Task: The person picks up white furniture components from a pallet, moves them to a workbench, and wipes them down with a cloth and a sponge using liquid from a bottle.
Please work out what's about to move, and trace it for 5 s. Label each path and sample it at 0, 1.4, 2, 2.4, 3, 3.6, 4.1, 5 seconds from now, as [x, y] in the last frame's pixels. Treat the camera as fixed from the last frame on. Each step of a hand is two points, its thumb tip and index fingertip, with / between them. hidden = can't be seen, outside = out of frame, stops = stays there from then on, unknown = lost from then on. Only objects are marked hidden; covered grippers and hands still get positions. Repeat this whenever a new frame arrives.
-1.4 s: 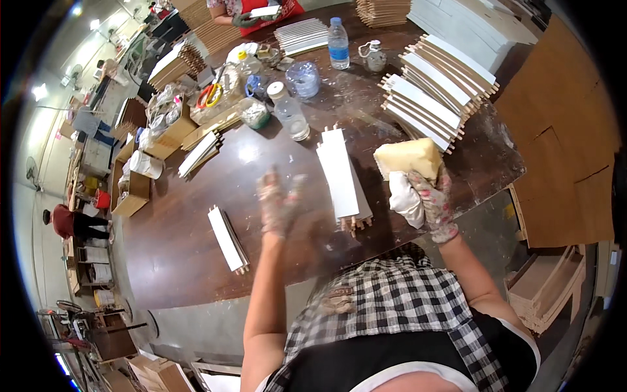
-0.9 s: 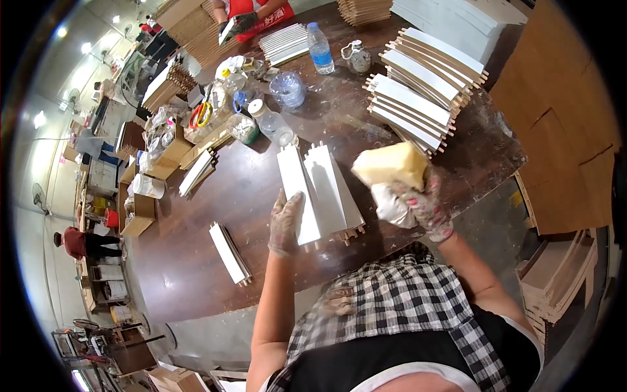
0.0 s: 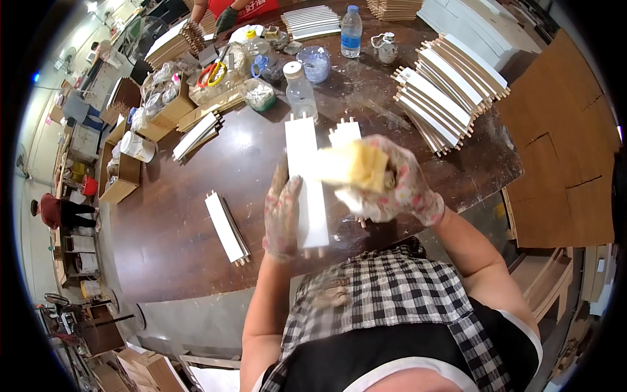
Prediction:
yellow sponge: [351, 166] [376, 177] [350, 212] [350, 134] [385, 125] [356, 60] [387, 140] [363, 86]
white cloth: [357, 202] [390, 221] [357, 241] [360, 176] [381, 181] [347, 102] [384, 206] [364, 147]
white slats with dowels: [307, 183] [287, 217] [304, 204] [305, 212] [305, 180] [331, 190] [334, 178] [323, 184]
left hand: [301, 179]/[292, 153] [285, 220]/[257, 185] [298, 195]/[292, 177] [296, 204]/[291, 181] [284, 174]/[298, 156] [311, 173]/[323, 155] [314, 155]/[339, 144] [320, 178]/[325, 164]
right hand: [356, 199]/[356, 149] [386, 198]/[384, 159] [361, 237]/[353, 187] [351, 161]/[356, 118] [397, 163]/[393, 126] [352, 95]/[371, 50] [351, 219]/[377, 155] [351, 137]/[356, 107]

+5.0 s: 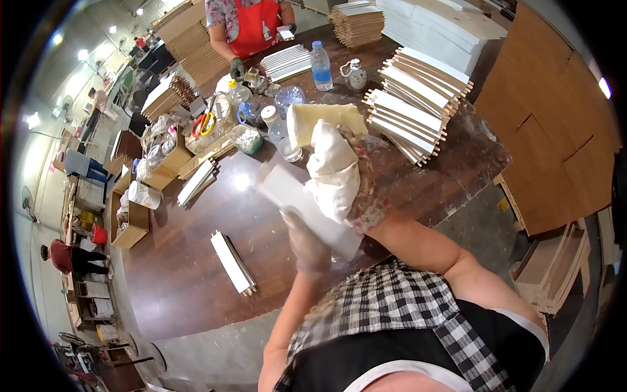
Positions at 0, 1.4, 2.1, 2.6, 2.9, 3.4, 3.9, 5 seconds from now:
yellow sponge: [323, 120] [335, 224] [333, 228] [342, 218] [341, 230] [319, 220] [308, 117] [270, 230]
white cloth: [333, 171] [349, 248] [349, 253] [363, 242] [363, 251] [339, 245] [324, 159] [290, 259]
white slats with dowels: [309, 210] [273, 219] [275, 217] [274, 217] [273, 218] [276, 217] [285, 226] [240, 234]
left hand: [303, 205]/[308, 192] [257, 200]/[271, 190] [257, 199]/[272, 188] [250, 199]/[273, 194] [249, 199]/[272, 187] [254, 204]/[278, 188] [265, 209]/[288, 199] [232, 219]/[244, 216]
right hand: [321, 165]/[321, 138] [353, 245]/[337, 207] [351, 252]/[332, 214] [357, 237]/[340, 204] [357, 243]/[337, 212] [329, 241]/[317, 203] [313, 133]/[313, 106] [294, 256]/[275, 213]

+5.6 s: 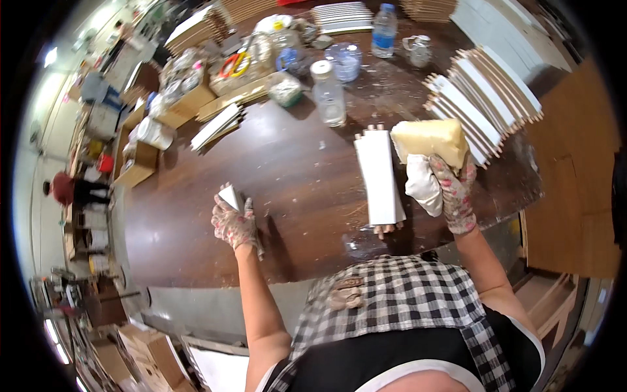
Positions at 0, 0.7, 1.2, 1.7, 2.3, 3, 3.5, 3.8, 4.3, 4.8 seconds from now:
yellow sponge: [429, 140] [433, 163] [371, 139] [366, 240] [374, 176] [365, 142] [379, 162] [364, 196] [358, 162] [419, 170]
white cloth: [423, 184] [429, 203] [378, 182] [383, 269] [386, 222] [372, 196] [391, 213] [380, 233] [369, 204] [427, 216]
white slats with dowels: [232, 201] [236, 225] stops
white slats with dowels: [378, 176] [346, 187] [329, 212] [308, 186] [306, 202] [336, 235] [296, 198] [317, 207] [313, 203] [292, 186]
left hand: [248, 201]/[215, 196] [335, 179]/[342, 172] [320, 203]/[311, 174] [292, 175]/[309, 170] [291, 178]/[315, 170] [356, 229]/[357, 200] [292, 195]/[288, 179] [310, 196]/[306, 175] [306, 193]/[290, 169] [292, 189]/[293, 172]
right hand: [439, 164]/[445, 141] [436, 186]/[447, 154] [372, 171]/[379, 127] [382, 261]/[362, 219] [381, 208]/[387, 153] [373, 181]/[371, 155] [377, 194]/[382, 163] [377, 227]/[369, 172] [363, 192]/[362, 146] [423, 188]/[423, 153]

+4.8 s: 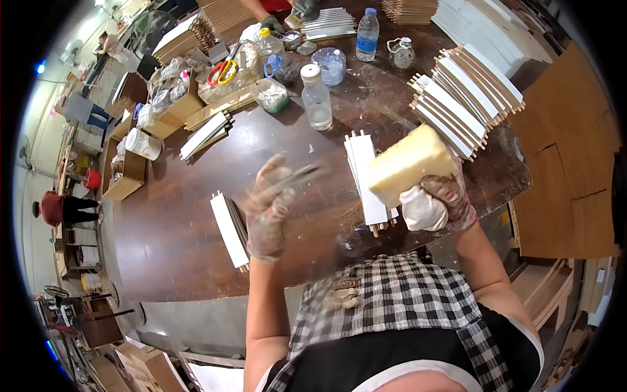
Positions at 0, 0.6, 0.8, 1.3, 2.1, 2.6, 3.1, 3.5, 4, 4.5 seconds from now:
yellow sponge: [411, 165] [373, 210] [366, 218] [363, 144] [353, 215] [396, 102] [339, 132] [332, 121] [360, 118] [301, 103]
white cloth: [422, 209] [388, 246] [376, 246] [374, 183] [369, 247] [408, 149] [337, 170] [336, 160] [352, 175] [304, 143]
white slats with dowels: [289, 183] [311, 197] [314, 203] [323, 206] [300, 188] [325, 206] [353, 214] [351, 208] [291, 198] [337, 210]
left hand: [287, 189]/[286, 173] [315, 204]/[260, 165] [314, 199]/[294, 171] [316, 203]/[303, 170] [293, 179]/[285, 159] [308, 194]/[318, 170] [332, 191]/[351, 182] [325, 184]/[346, 169] [273, 180]/[290, 161] [317, 185]/[342, 181]
right hand: [416, 182]/[414, 148] [385, 238]/[377, 187] [371, 241]/[367, 199] [370, 178]/[371, 130] [366, 242]/[354, 195] [395, 136]/[399, 107] [339, 153]/[350, 114] [334, 142]/[345, 99] [357, 188]/[363, 115] [302, 127]/[308, 85]

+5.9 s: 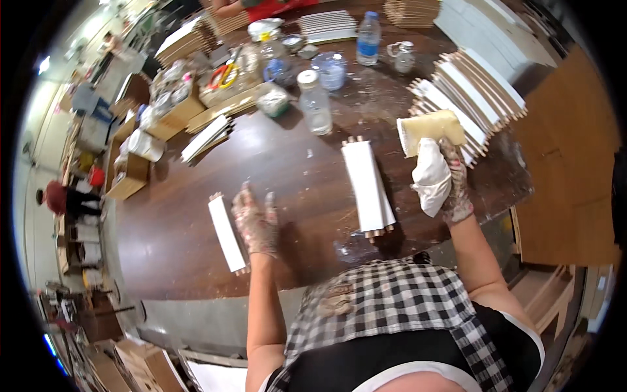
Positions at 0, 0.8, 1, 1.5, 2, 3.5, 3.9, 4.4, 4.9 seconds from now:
yellow sponge: [430, 130] [370, 193] [377, 132] [370, 234] [384, 180] [348, 202] [348, 138] [358, 228] [387, 150]
white cloth: [431, 176] [383, 228] [382, 175] [387, 261] [396, 226] [363, 232] [359, 179] [375, 256] [396, 203]
white slats with dowels: [364, 186] [331, 198] [332, 207] [305, 183] [295, 178] [308, 213] [310, 217] [299, 196] [292, 189]
left hand: [268, 196]/[244, 182] [337, 214]/[339, 199] [333, 223]/[333, 205] [298, 188]/[295, 168] [294, 189]/[291, 174] [302, 206]/[287, 181] [307, 210]/[293, 177] [288, 182]/[284, 163] [277, 172]/[290, 159]
right hand: [449, 149]/[434, 138] [376, 224]/[377, 175] [374, 162]/[384, 122] [388, 254]/[371, 212] [390, 204]/[393, 158] [362, 227]/[349, 178] [356, 159]/[357, 119] [375, 246]/[362, 199] [398, 188]/[390, 144]

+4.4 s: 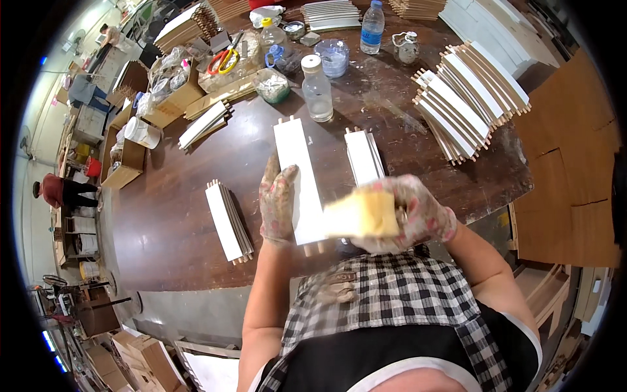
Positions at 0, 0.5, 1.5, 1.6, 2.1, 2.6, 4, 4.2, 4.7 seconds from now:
yellow sponge: [361, 215] [391, 136] [299, 218] [297, 232] [388, 133] [312, 259] [355, 159] [353, 181] [362, 158]
white cloth: [377, 244] [400, 190] hidden hidden [404, 191] [545, 239] [367, 207] [362, 218] [370, 201]
white slats with dowels: [300, 181] [293, 174] [298, 146] [295, 147] [291, 161] [279, 199] [311, 177] [306, 178] [312, 184]
left hand: [289, 166]/[285, 149] [279, 157]/[292, 144] [280, 146]/[303, 136] [274, 141]/[296, 134] [306, 169]/[279, 153] [312, 221]/[280, 200] [306, 191]/[299, 160] [301, 188]/[292, 160] [306, 196]/[293, 164]
right hand: [378, 234]/[366, 185] [402, 174]/[395, 130] [315, 236]/[309, 188] [316, 253]/[306, 208] [392, 165]/[386, 146] [358, 276]/[343, 228] [355, 192]/[357, 143] [359, 202]/[357, 153] [362, 196]/[357, 146]

